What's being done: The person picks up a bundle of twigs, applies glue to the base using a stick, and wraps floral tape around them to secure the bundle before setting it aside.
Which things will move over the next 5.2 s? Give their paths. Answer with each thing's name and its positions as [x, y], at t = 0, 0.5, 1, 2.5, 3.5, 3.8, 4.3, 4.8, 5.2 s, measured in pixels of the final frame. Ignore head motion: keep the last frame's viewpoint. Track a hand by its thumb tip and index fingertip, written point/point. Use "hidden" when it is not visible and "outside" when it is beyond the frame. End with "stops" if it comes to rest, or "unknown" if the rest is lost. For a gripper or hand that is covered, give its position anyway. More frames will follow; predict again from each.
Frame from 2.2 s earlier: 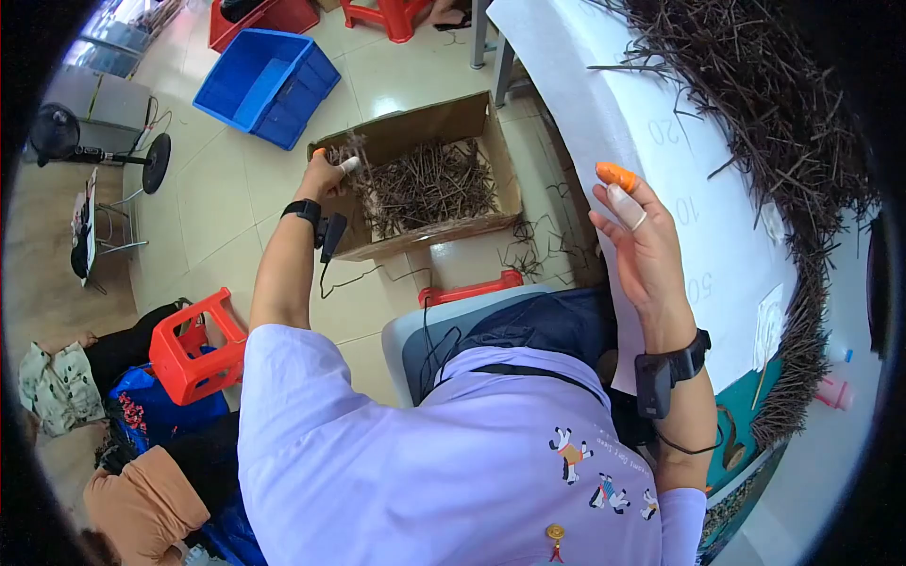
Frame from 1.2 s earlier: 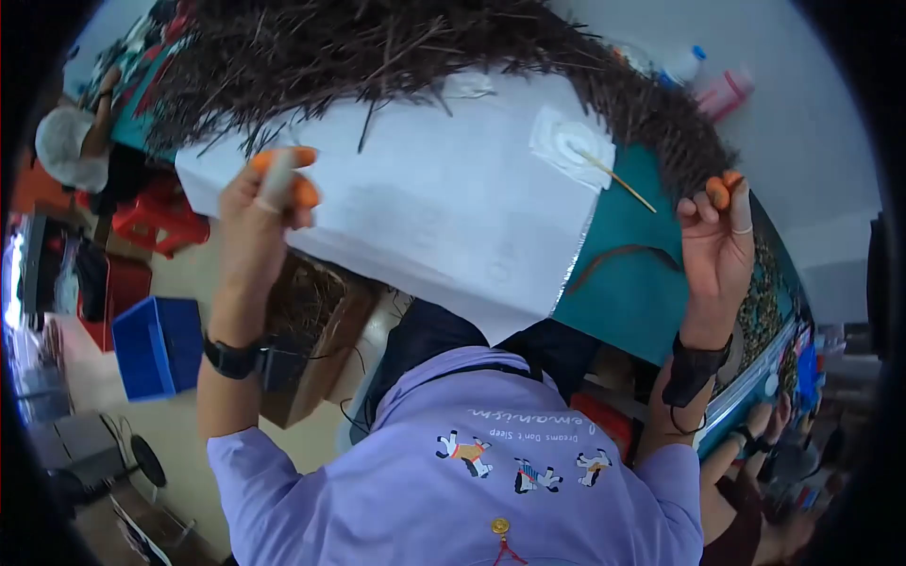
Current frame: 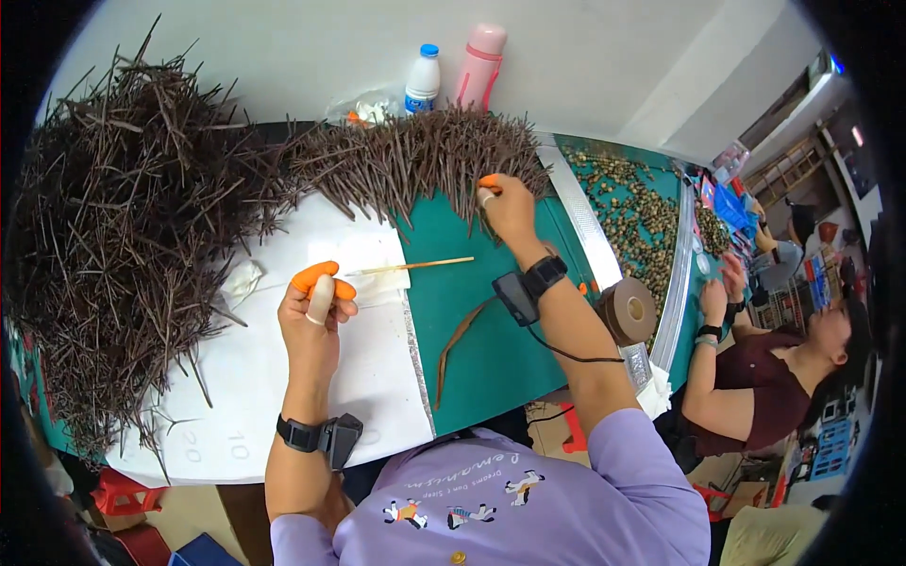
small branched brown twig bundle: [486, 212] [367, 289] [298, 267] [448, 272] [446, 270] [456, 252] [460, 237] [457, 235] [465, 231]
wooden glue stick: [418, 265] [418, 265] [376, 270] [403, 270] [409, 270] [409, 268] [413, 262] [415, 253] [424, 248]
loose forked brown twig: hidden hidden hidden hidden [162, 452] [162, 452] [162, 452] [161, 426] hidden
left hand: [325, 279]/[334, 269] [374, 297]/[386, 293] [297, 281]/[310, 272] [183, 335]/[178, 330] [195, 297]/[159, 257] [189, 292]/[152, 253] [194, 329]/[173, 297] [164, 441]/[165, 440] [139, 419]/[141, 414]
right hand: [491, 187]/[490, 179] [399, 332]/[393, 320] [428, 271]/[421, 257] [469, 249]/[455, 247] [466, 244]/[453, 245] [482, 232]/[466, 231] [475, 222]/[458, 221] [475, 219]/[456, 220] [475, 214]/[456, 214]

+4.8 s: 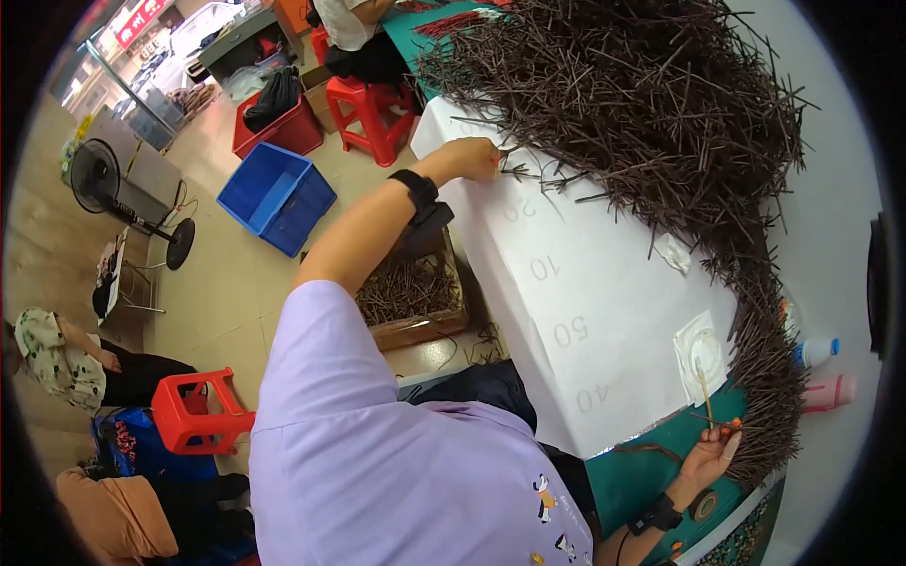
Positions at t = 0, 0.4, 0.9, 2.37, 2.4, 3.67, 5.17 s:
small branched brown twig bundle: [723, 427] [724, 432] [723, 423] [704, 330] [704, 329] [699, 353] [706, 404]
left hand: [491, 172]/[488, 172] [493, 141]/[495, 142] [618, 204]/[627, 197] [693, 332]/[693, 334] [694, 334]/[694, 336] [687, 362]/[687, 356] [688, 414]/[702, 407]
right hand: [737, 437]/[734, 423] [738, 436]/[735, 421] [746, 440]/[746, 423] [715, 428]/[720, 417] [715, 429]/[721, 418] [708, 425]/[717, 417] [684, 464]/[690, 458]

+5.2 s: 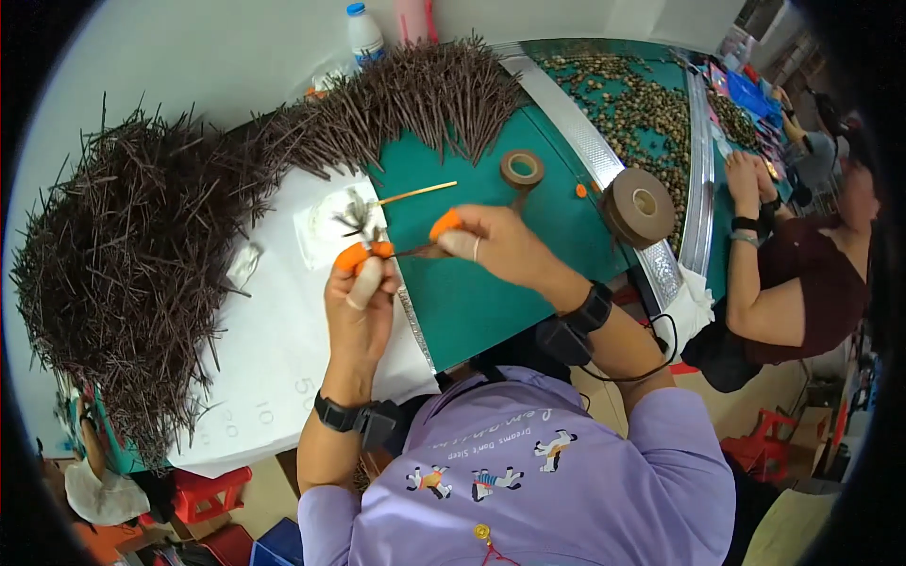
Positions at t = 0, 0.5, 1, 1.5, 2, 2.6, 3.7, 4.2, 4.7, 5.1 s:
small branched brown twig bundle: [365, 241] [228, 381] [224, 399] [216, 402] [331, 335] [275, 320] [208, 440] [214, 430] [249, 384] [332, 287]
small roll of brown floral tape: [521, 168] [518, 168] [513, 174] [498, 195] [492, 206] [487, 201] [530, 167] [530, 165] [512, 186] [516, 183]
left hand: [375, 266]/[370, 244] [232, 395]/[235, 379] [235, 413]/[237, 399] [224, 412]/[223, 402] [336, 367]/[337, 349] [279, 335]/[287, 323] [225, 453]/[223, 430] [223, 445]/[224, 425] [255, 404]/[259, 382] [336, 309]/[342, 294]
right hand: [458, 236]/[453, 226] [548, 175]/[529, 167] [432, 248]/[400, 242] [371, 333]/[364, 320] [364, 317]/[375, 325] [444, 281]/[456, 294] [547, 200]/[520, 176] [565, 190]/[537, 171] [403, 273]/[386, 260] [407, 310]/[413, 309]

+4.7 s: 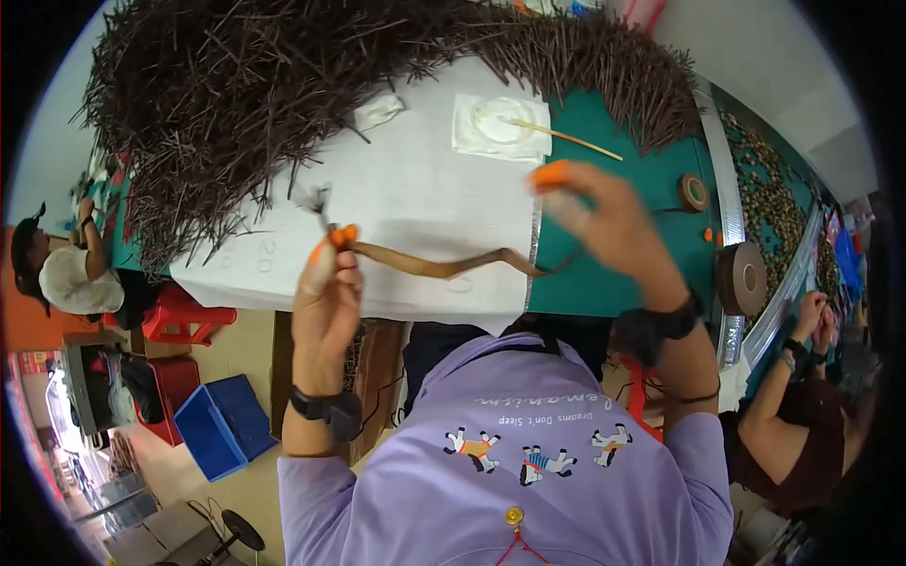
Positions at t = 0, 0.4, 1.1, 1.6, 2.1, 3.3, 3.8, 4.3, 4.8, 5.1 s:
small branched brown twig bundle: [326, 226] [483, 176] [563, 165] [552, 158] [555, 153] [545, 153] [551, 155] [553, 162] [561, 164] [567, 167]
small roll of brown floral tape: [692, 192] [699, 193] [700, 183] [691, 176] [691, 174] [676, 165] [677, 166] [678, 167] [676, 162] [675, 160]
left hand: [321, 250]/[338, 230] [476, 198]/[488, 188] [558, 181]/[562, 174] [540, 173]/[546, 165] [548, 166]/[552, 157] [536, 163]/[539, 160] [547, 160]/[541, 164] [545, 163]/[541, 169] [550, 161]/[553, 178] [554, 165]/[557, 186]
right hand: [561, 203]/[549, 183] [545, 238]/[545, 240] [630, 198]/[633, 179] [566, 171]/[565, 164] [571, 176]/[571, 173] [575, 171]/[575, 173] [569, 173]/[570, 176] [568, 177]/[568, 177] [570, 172]/[567, 163] [576, 170]/[570, 158]

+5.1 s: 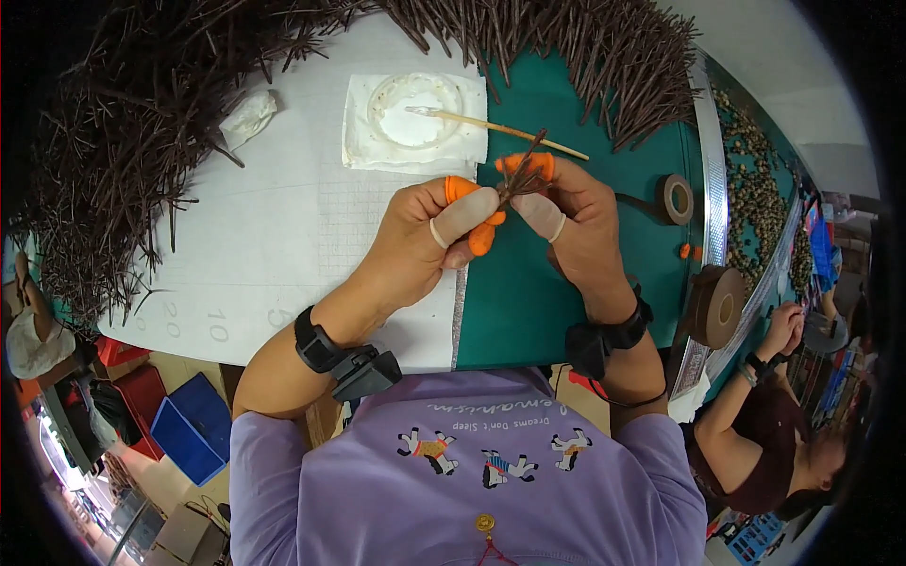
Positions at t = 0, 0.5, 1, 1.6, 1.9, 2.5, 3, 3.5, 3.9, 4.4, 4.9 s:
small branched brown twig bundle: [507, 191] [509, 197] [497, 186] [492, 175] [495, 180] [500, 180] [483, 164] [497, 174] [483, 166] [493, 176] [505, 188]
left hand: [487, 194]/[491, 220] [491, 197]/[497, 202] [487, 196]/[486, 183] [478, 188]/[486, 189] [478, 191]/[481, 177] [488, 202]/[480, 181] [477, 190]/[467, 175] [483, 195]/[480, 184] [473, 190]/[463, 171] [481, 200]/[468, 179] [493, 209]/[480, 183]
right hand: [521, 196]/[513, 171] [523, 202]/[507, 193] [511, 199]/[507, 178] [513, 199]/[508, 182] [510, 200]/[505, 183] [512, 189]/[505, 177] [516, 188]/[508, 179] [518, 189]/[511, 180] [519, 197]/[515, 183] stops

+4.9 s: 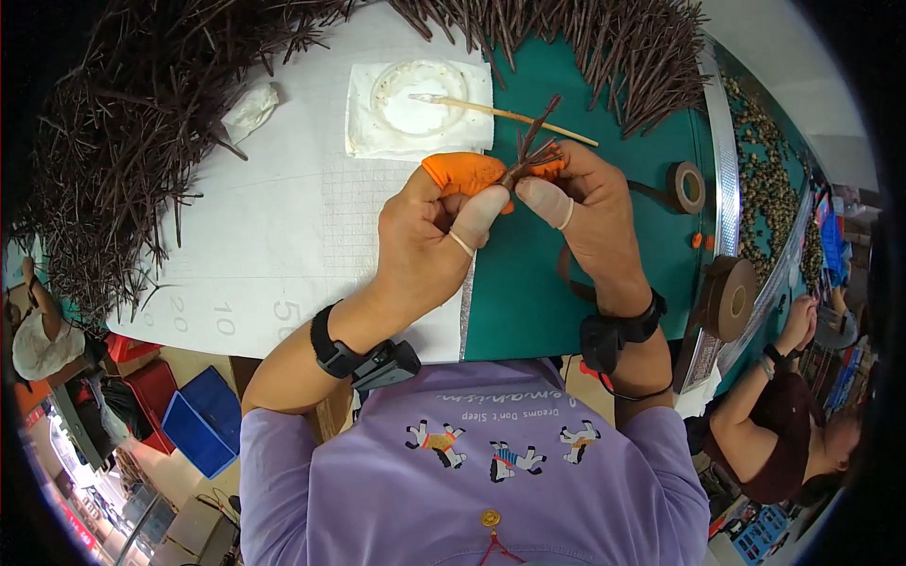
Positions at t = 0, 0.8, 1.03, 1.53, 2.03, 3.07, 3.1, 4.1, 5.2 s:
small branched brown twig bundle: [512, 174] [524, 183] [513, 167] [451, 113] [498, 147] [570, 155] [569, 150] [551, 140] [565, 157]
small roll of brown floral tape: [687, 187] [690, 189] [689, 187] [691, 193] [706, 220] [725, 247] [725, 242] [703, 227] [697, 229]
left hand: [500, 196]/[487, 169] [500, 191]/[496, 144] [495, 193]/[487, 153] [445, 145]/[440, 119] [485, 179]/[486, 151] [551, 181]/[546, 110] [550, 177]/[550, 110] [529, 161]/[520, 109] [538, 170]/[548, 188]
right hand: [524, 188]/[519, 173] [525, 188]/[519, 163] [523, 181]/[519, 163] [537, 179]/[520, 140] [659, 263]/[661, 234] [587, 167]/[572, 146] [583, 161]/[568, 142] [556, 152]/[550, 137] [566, 163]/[559, 143]

